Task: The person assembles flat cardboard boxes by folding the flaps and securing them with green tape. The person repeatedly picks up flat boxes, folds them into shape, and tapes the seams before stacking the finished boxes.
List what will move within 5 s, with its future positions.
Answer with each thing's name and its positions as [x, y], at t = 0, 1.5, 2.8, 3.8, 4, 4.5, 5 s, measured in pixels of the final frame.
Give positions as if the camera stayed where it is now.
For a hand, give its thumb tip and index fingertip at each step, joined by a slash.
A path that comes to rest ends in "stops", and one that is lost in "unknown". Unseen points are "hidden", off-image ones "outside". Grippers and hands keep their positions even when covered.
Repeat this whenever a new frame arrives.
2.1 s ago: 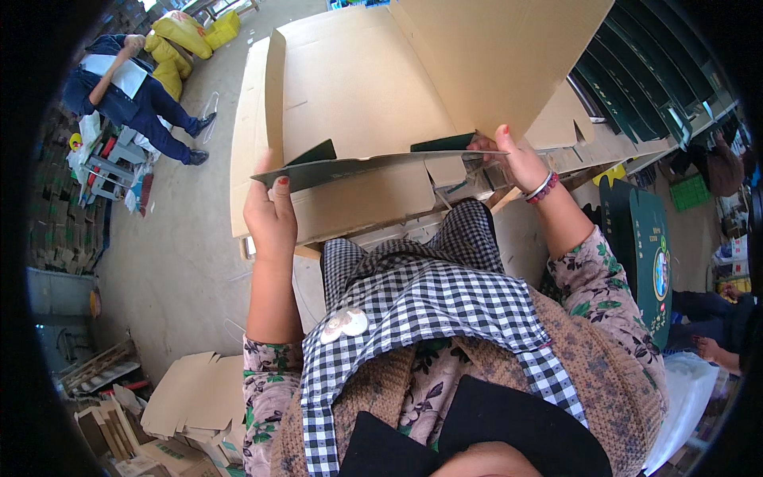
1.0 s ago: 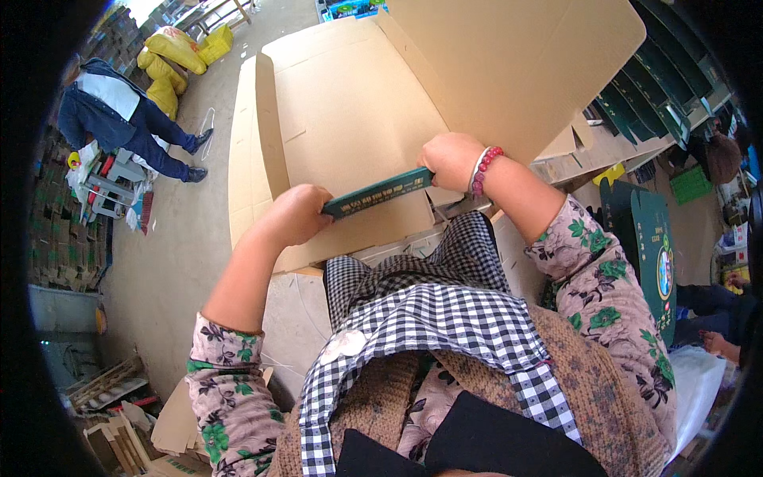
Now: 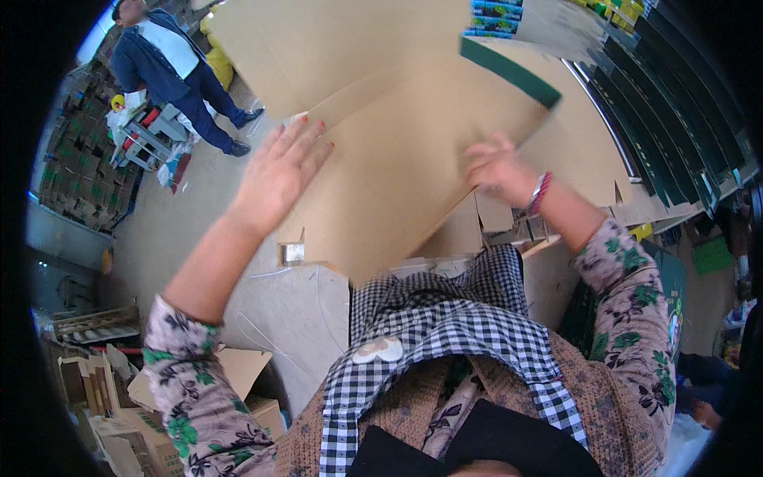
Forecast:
green and brown cardboard box: [370, 125] [390, 154] [391, 143] [388, 119] [396, 114] [393, 109] [385, 117]
left hand: [307, 174]/[331, 145] [371, 210]/[370, 210] [340, 225]/[340, 203] [345, 206]/[327, 206] [366, 181]/[334, 188] [405, 202]/[406, 157] [390, 220]/[408, 195]
right hand: [483, 187]/[472, 185] [483, 233]/[481, 206] [512, 259]/[510, 251] [488, 202]/[487, 200] [528, 143]/[511, 164] [522, 148]/[520, 126] [494, 199]/[484, 163]

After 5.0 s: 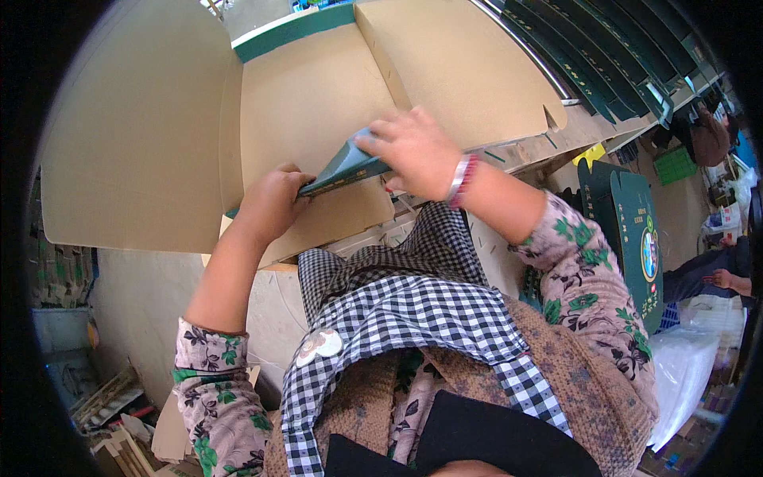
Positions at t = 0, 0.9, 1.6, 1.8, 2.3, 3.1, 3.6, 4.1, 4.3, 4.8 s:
green and brown cardboard box: [280, 107] [286, 118] [308, 141] [331, 124] [430, 127] [631, 230] [644, 211] stops
green and brown cardboard box: [459, 66] [459, 66] [459, 66] [459, 66] [459, 66] [459, 66] [459, 66] [341, 97] [325, 99] [337, 104]
left hand: [301, 207]/[311, 176] [298, 212]/[311, 180] [277, 227]/[279, 218] [218, 176]/[207, 153] [251, 98]/[243, 70] [601, 235]/[621, 211] [360, 130]/[364, 96] [184, 200]/[170, 205] [177, 200]/[171, 200] [189, 196]/[193, 197]
right hand: [396, 154]/[370, 121] [383, 191]/[368, 159] [387, 224]/[384, 217] [363, 175]/[372, 150] [544, 187]/[547, 157] [651, 348]/[648, 341] [666, 400]/[668, 400] [506, 84]/[527, 85] [522, 74]/[539, 74] [492, 54]/[468, 53]

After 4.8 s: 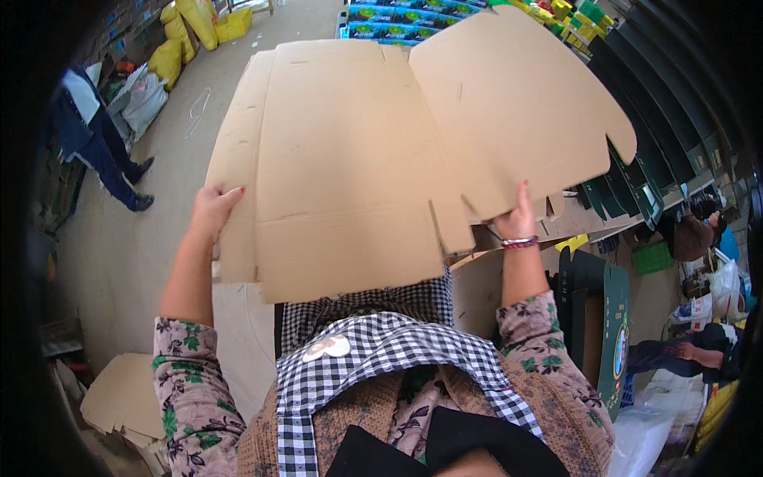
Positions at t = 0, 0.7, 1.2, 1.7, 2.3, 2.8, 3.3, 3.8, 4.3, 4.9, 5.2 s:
green and brown cardboard box: [393, 161] [399, 157] [393, 165] [399, 141] [393, 146] [393, 138] [334, 133] [338, 150] [350, 137] [354, 118] [355, 115]
left hand: [238, 191]/[238, 191] [302, 194]/[298, 181] [296, 260]/[318, 216] [302, 186]/[301, 186] [327, 234]/[332, 216] [336, 239]/[336, 233] [354, 247]/[379, 221] [276, 181]/[279, 175] [335, 235]/[331, 199] [334, 166]/[314, 175] [354, 173]/[350, 158]
right hand: [533, 175]/[514, 162] [486, 156]/[476, 164] [483, 186]/[463, 178] [489, 188]/[475, 186] [429, 217]/[424, 203] [434, 219]/[431, 212] [367, 232]/[358, 221] [469, 215]/[454, 209] [444, 189]/[454, 188] [460, 177]/[449, 183] [449, 171]/[462, 152]

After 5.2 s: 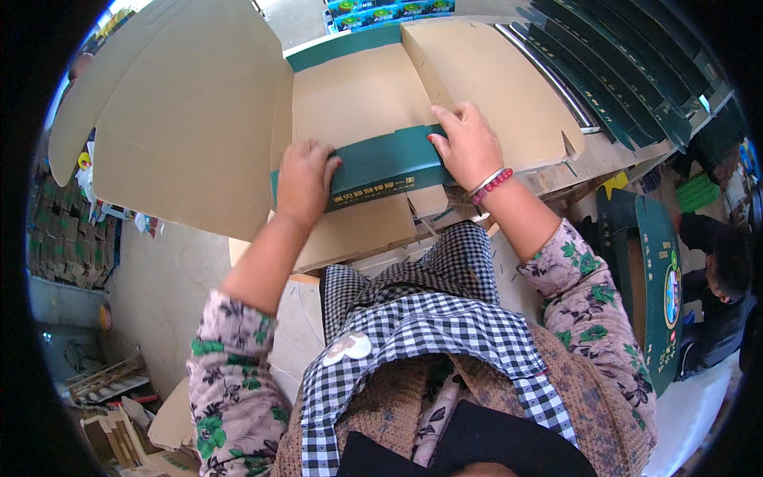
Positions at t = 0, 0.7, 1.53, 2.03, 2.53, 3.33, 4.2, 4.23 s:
green and brown cardboard box: [328, 107] [321, 121] [648, 148] [590, 253] [582, 273] [597, 227] stops
green and brown cardboard box: [501, 83] [501, 83] [501, 83] [501, 83] [501, 83] [384, 128] [370, 141] [380, 136]
left hand: [336, 163]/[329, 150] [289, 225]/[288, 219] unknown
right hand: [434, 133]/[442, 109] [400, 249]/[405, 237] [596, 256]/[610, 215] [606, 350]/[603, 344] [589, 371]/[587, 369] [517, 112]/[533, 113] [582, 87]/[566, 79] [584, 90]/[564, 82]

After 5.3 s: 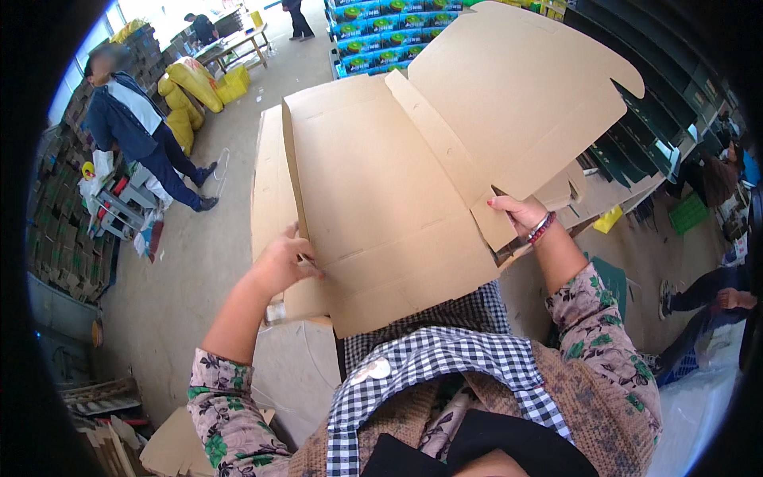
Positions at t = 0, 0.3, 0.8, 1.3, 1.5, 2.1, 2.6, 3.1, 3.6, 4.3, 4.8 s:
green and brown cardboard box: [405, 179] [407, 185] [403, 201] [405, 153] [403, 153] [400, 172] [389, 161] [366, 177] [383, 182] [393, 169] [384, 145]
left hand: [316, 277]/[312, 259] [326, 267]/[326, 244] [331, 297]/[333, 254] [310, 220]/[308, 212] [346, 236]/[345, 219] [344, 262]/[346, 249] [437, 261]/[450, 228] [317, 229]/[334, 202] [337, 213]/[333, 214] [382, 275]/[367, 248] [367, 187]/[351, 177]
right hand: [489, 197]/[482, 192] [459, 209]/[456, 210] [470, 193]/[465, 195] [473, 186]/[482, 179] [459, 191]/[463, 185] [438, 221]/[425, 209] [487, 167]/[483, 163] [412, 229]/[404, 230] [498, 208]/[504, 202] [475, 209]/[483, 201] [468, 176]/[485, 149]

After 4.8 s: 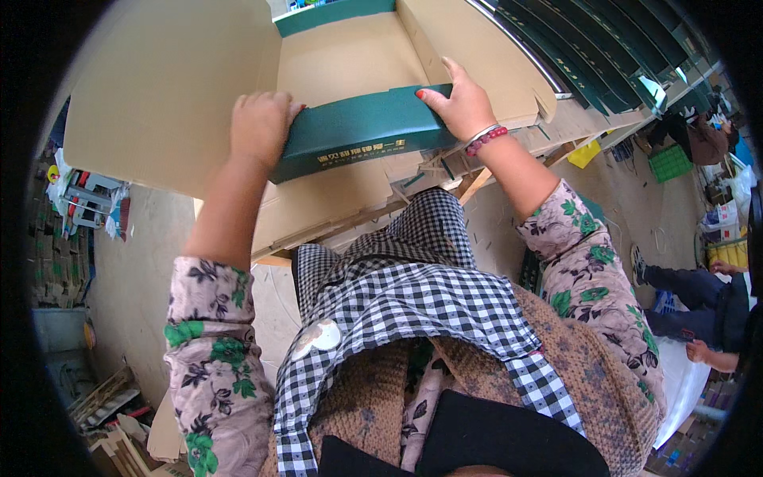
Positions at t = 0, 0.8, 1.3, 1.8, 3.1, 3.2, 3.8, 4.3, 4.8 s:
green and brown cardboard box: [322, 66] [337, 84] [472, 121] [569, 218] hidden hidden [619, 238] stops
green and brown cardboard box: [489, 66] [489, 66] [489, 66] [489, 66] [347, 104] [339, 103] [350, 126] [344, 131] [355, 116]
left hand: [304, 111]/[287, 103] [254, 170]/[257, 155] [282, 112]/[279, 97] unknown
right hand: [419, 92]/[439, 65] [364, 239]/[355, 204] [556, 182]/[537, 165] [626, 321]/[618, 314] [519, 84]/[540, 82] [516, 80]/[535, 82] [549, 106]/[522, 95] [461, 112]/[445, 102] [465, 102]/[440, 104]

